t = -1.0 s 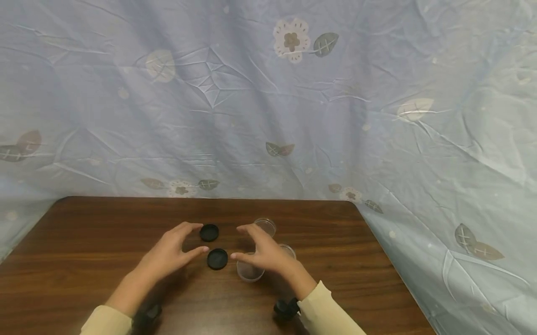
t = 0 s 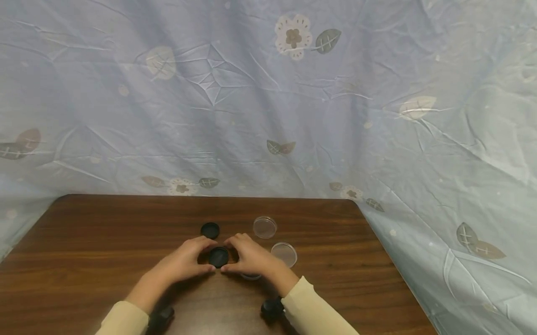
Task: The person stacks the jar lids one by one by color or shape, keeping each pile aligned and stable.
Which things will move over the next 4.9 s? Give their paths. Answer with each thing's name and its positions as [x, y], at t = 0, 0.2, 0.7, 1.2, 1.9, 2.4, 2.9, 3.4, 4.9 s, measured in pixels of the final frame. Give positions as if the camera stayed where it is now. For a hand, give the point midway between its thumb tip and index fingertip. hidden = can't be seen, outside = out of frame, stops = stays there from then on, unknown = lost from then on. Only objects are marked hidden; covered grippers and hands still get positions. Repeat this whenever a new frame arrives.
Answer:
larger black jar lid: [218, 257] [218, 257] [218, 256] [218, 257] [218, 259] [215, 265] [210, 279] [208, 292] [206, 308]
left hand: [217, 256] [218, 256] [218, 256] [218, 257] [217, 260] [215, 265] [211, 280] [209, 294] [208, 308]
right hand: [222, 256] [221, 256] [220, 256] [219, 256] [219, 259] [216, 264] [212, 279] [209, 291] [207, 307]

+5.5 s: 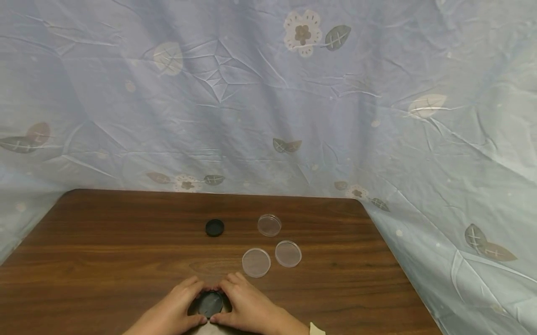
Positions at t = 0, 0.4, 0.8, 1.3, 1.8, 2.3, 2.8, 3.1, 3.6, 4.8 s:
left hand: [212, 304] [211, 303] [208, 292] [198, 256] [200, 243] [202, 234] [208, 227] [210, 226] [214, 227] [215, 227]
right hand: [211, 304] [211, 303] [213, 297] [220, 257] [226, 239] [225, 233] [225, 229] [223, 228] [221, 228] [219, 228]

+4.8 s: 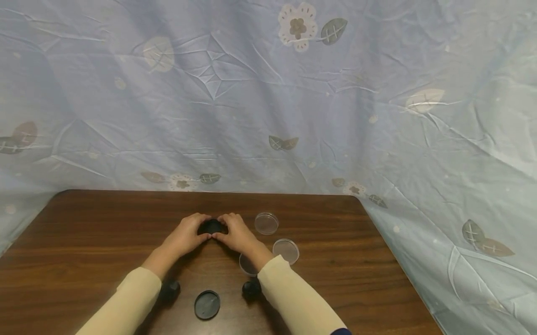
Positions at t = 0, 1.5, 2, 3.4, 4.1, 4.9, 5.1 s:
smaller black jar lid: [212, 226] [211, 244] [209, 258] [208, 289] [207, 301] stops
left hand: [211, 226] [209, 243] [208, 258] [209, 288] [207, 298] [207, 303] [208, 303]
right hand: [215, 227] [214, 244] [213, 259] [212, 289] [210, 300] stops

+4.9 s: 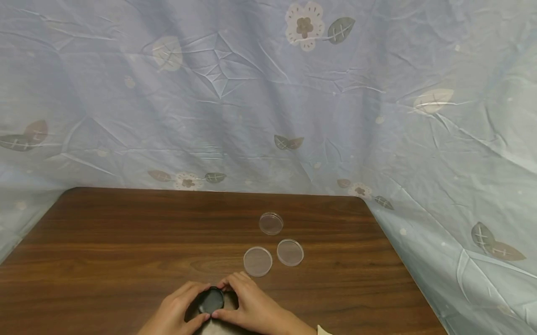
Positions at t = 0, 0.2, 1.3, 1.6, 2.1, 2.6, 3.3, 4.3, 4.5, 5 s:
left hand: [212, 300] [212, 301] [213, 301] [213, 300] [214, 299] [216, 282] [241, 251] [252, 256] [252, 259] [254, 259]
right hand: [213, 300] [213, 300] [214, 300] [215, 300] [214, 300] [224, 291] [250, 258] [262, 256] [261, 257] [259, 259]

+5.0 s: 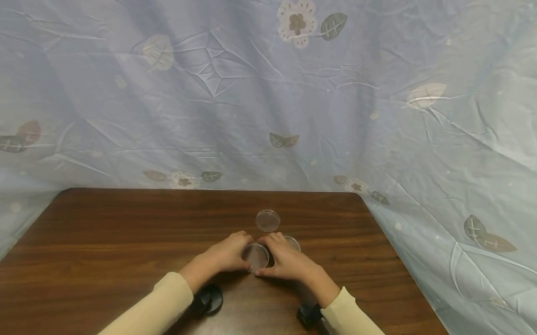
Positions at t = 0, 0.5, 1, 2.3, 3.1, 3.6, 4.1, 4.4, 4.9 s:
clear plastic jar lid: [256, 257] [256, 257] [256, 256] [266, 279] [275, 288] stops
left hand: [251, 257] [251, 258] [251, 256] [262, 278] [272, 287] stops
right hand: [256, 257] [255, 257] [255, 256] [265, 278] [274, 287] [274, 288] [274, 288] [274, 287] [274, 283]

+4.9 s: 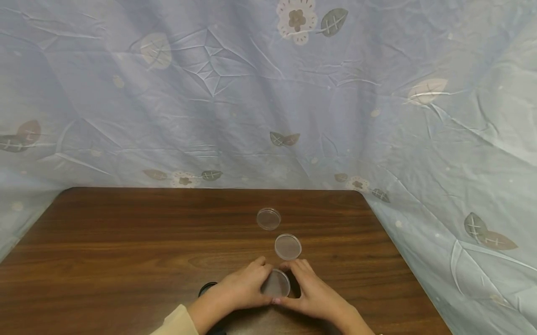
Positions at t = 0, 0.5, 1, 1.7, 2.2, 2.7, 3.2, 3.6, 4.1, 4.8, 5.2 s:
clear plastic jar lid: [288, 247] [288, 247] [288, 247] [288, 247] [287, 246] [288, 246] [288, 246] [288, 246] [285, 247] [280, 257] [276, 269]
left hand: [275, 286] [277, 265] [281, 248] [277, 244] [280, 246] [281, 247] [281, 245] [282, 245] [278, 244] [274, 256] [270, 268]
right hand: [275, 282] [284, 262] [290, 245] [290, 247] [290, 247] [290, 247] [289, 247] [288, 247] [287, 247] [283, 260] [279, 270]

